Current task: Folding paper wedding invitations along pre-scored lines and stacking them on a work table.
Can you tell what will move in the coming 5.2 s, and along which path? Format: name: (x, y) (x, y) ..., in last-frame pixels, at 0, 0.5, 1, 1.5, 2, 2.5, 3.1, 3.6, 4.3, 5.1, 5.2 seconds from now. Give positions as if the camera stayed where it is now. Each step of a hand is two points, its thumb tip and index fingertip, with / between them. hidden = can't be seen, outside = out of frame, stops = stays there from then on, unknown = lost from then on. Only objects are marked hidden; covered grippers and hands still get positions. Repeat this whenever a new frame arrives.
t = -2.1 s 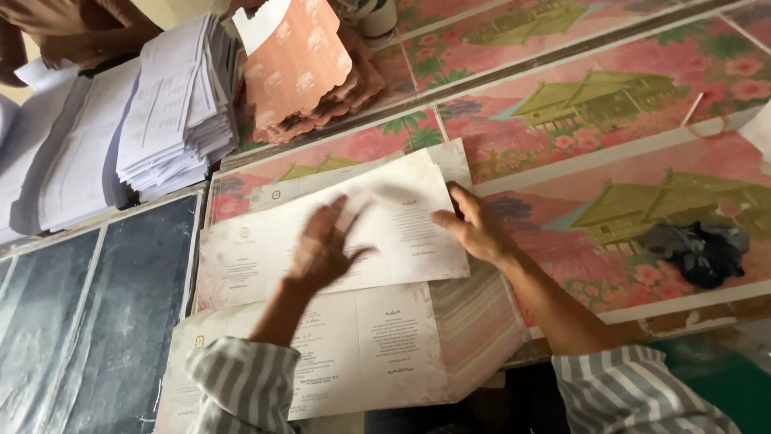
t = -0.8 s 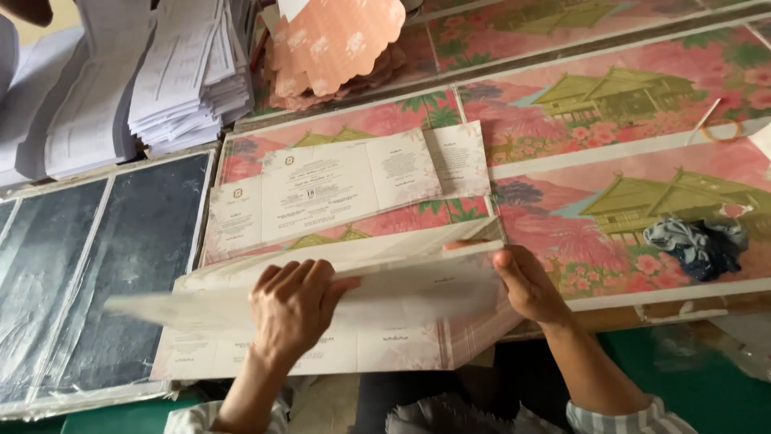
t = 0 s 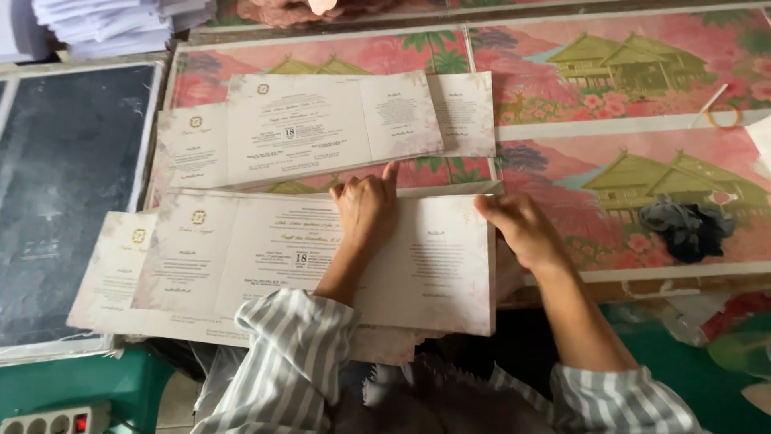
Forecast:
batch of white invitation cards: (316, 259) (296, 260) (288, 263) (290, 264) (287, 270) stops
left hand: (399, 165)/(385, 197) (380, 166)/(370, 196) (363, 170)/(356, 202) (348, 168)/(349, 203) (324, 169)/(343, 204) (327, 170)/(335, 207) stops
right hand: (474, 205)/(499, 233) (454, 206)/(484, 230) (450, 216)/(477, 230) (432, 225)/(463, 241) (429, 252)/(422, 232) (408, 253)/(399, 229) (415, 258)/(412, 193) (417, 252)/(414, 192) (417, 266)/(420, 194) (435, 250)/(423, 187) (433, 252)/(417, 197)

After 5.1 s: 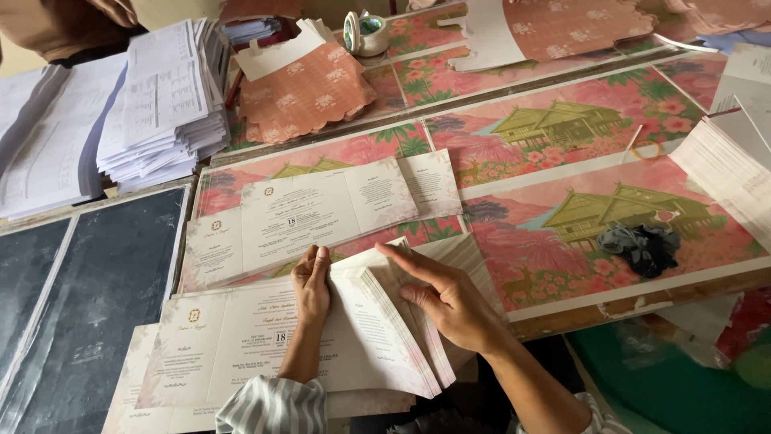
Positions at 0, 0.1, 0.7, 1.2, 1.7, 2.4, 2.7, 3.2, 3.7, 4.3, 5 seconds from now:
batch of white invitation cards: (293, 335) (290, 332) (285, 335) (281, 338) (281, 340) (289, 338) (297, 333) (285, 215) (288, 211) (288, 185) (288, 185)
left hand: (324, 248)/(328, 280) (325, 247)/(328, 281) (324, 248)/(326, 282) (327, 248)/(329, 282) (328, 248)/(330, 281) (344, 249)/(348, 270) (366, 261)/(354, 272) (357, 172)/(338, 150) (339, 231)/(350, 204) (316, 288)/(305, 272) (332, 281)/(305, 281)
right hand: (397, 290)/(381, 244) (396, 292)/(378, 253) (386, 304)/(383, 245) (401, 291)/(391, 242) (395, 298)/(387, 252) (425, 290)/(413, 235) (422, 290)/(407, 251) (444, 278)/(449, 252) (450, 272)/(453, 249) (458, 366)/(455, 358) (393, 425)/(380, 430)

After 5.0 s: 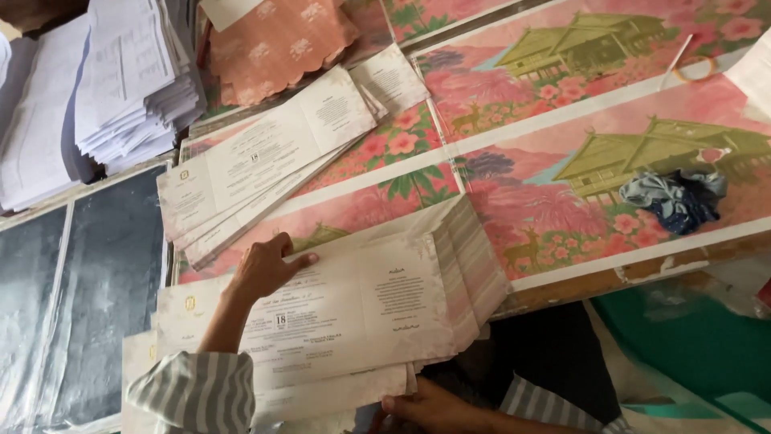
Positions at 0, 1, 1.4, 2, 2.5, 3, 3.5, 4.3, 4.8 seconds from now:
batch of white invitation cards: hidden hidden hidden (377, 298) (316, 299) (292, 325) (324, 322) (311, 318) (312, 328)
left hand: (317, 259)/(291, 259) (297, 170)/(268, 149) (272, 166)/(275, 144) (374, 361)/(393, 318) (345, 277)/(327, 259) (376, 315)/(347, 289) (399, 223)/(381, 248) (398, 223)/(404, 249) (394, 223)/(399, 246)
right hand: (386, 404)/(376, 405) (458, 387)/(442, 376) (461, 390)/(449, 375) (549, 294)/(519, 290) (513, 291)/(501, 281) (481, 315)/(473, 263) (463, 259)/(470, 276) (448, 243)/(474, 274) (445, 241)/(473, 261)

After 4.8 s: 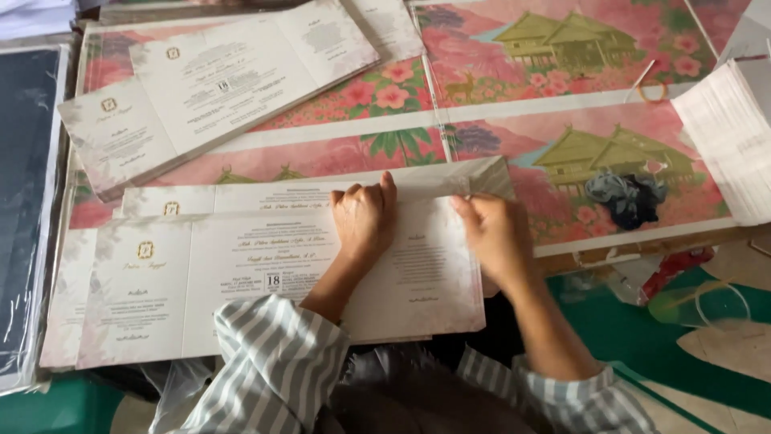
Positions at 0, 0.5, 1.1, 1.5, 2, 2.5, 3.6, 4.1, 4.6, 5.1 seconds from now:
batch of white invitation cards: (283, 277) (279, 275) (273, 280) (276, 279) (277, 282) (278, 277) (199, 71) (238, 90) (267, 105) (205, 117)
small pile of invitation cards: (388, 29) (388, 29) (388, 29) (388, 29) (388, 29) (388, 29) (389, 16) (383, 63) (379, 100) (414, 120)
left hand: (389, 173)/(384, 200) (376, 173)/(377, 210) (365, 171)/(372, 207) (367, 169)/(370, 208) (362, 166)/(366, 205) (360, 164)/(365, 201) (246, 51)/(231, 33) unknown
right hand: (451, 199)/(475, 224) (433, 239)/(452, 248) (428, 254)/(422, 233) (439, 238)/(423, 194) (421, 255)/(422, 184) (427, 240)/(430, 179) (525, 212)/(546, 188) (528, 197)/(546, 178) (528, 203)/(548, 182) (526, 209)/(542, 185)

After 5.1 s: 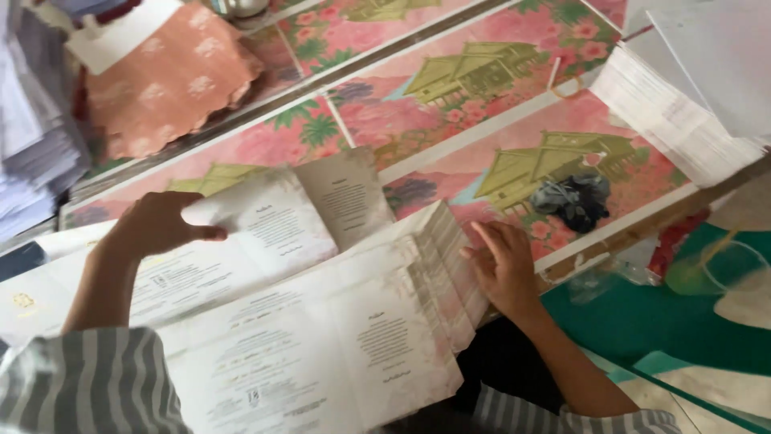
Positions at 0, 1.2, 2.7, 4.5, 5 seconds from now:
batch of white invitation cards: (163, 265) (138, 310) (567, 112) (581, 107) (546, 119)
left hand: (225, 238)/(201, 195) (222, 282)/(178, 230) (163, 387)/(125, 364) unknown
right hand: (465, 250)/(472, 224) (294, 250)/(307, 228) (652, 162)/(655, 160) (534, 164)/(535, 149) (537, 184)/(553, 171)

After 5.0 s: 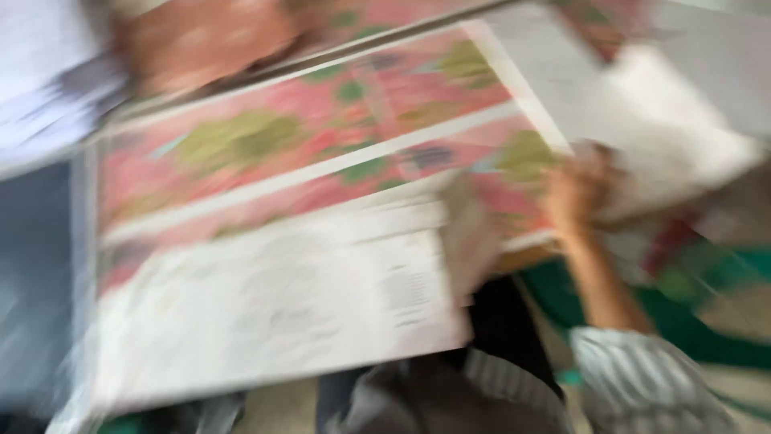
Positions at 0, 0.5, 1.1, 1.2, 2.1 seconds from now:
batch of white invitation cards: (566, 102) (573, 108) (581, 115) stops
thick stack of invitation cards: (283, 295) (283, 295) (283, 295) (308, 309) (372, 357)
crumpled blue-grey rag: hidden outside (61, 413) stops
left hand: (100, 341)/(83, 327) outside (157, 336)/(93, 342) (137, 330)/(86, 345) (201, 326)/(194, 327)
right hand: (548, 174)/(564, 163) (541, 224)/(546, 218) (492, 277)/(495, 252) (497, 256)/(506, 234) (570, 323)/(548, 287)

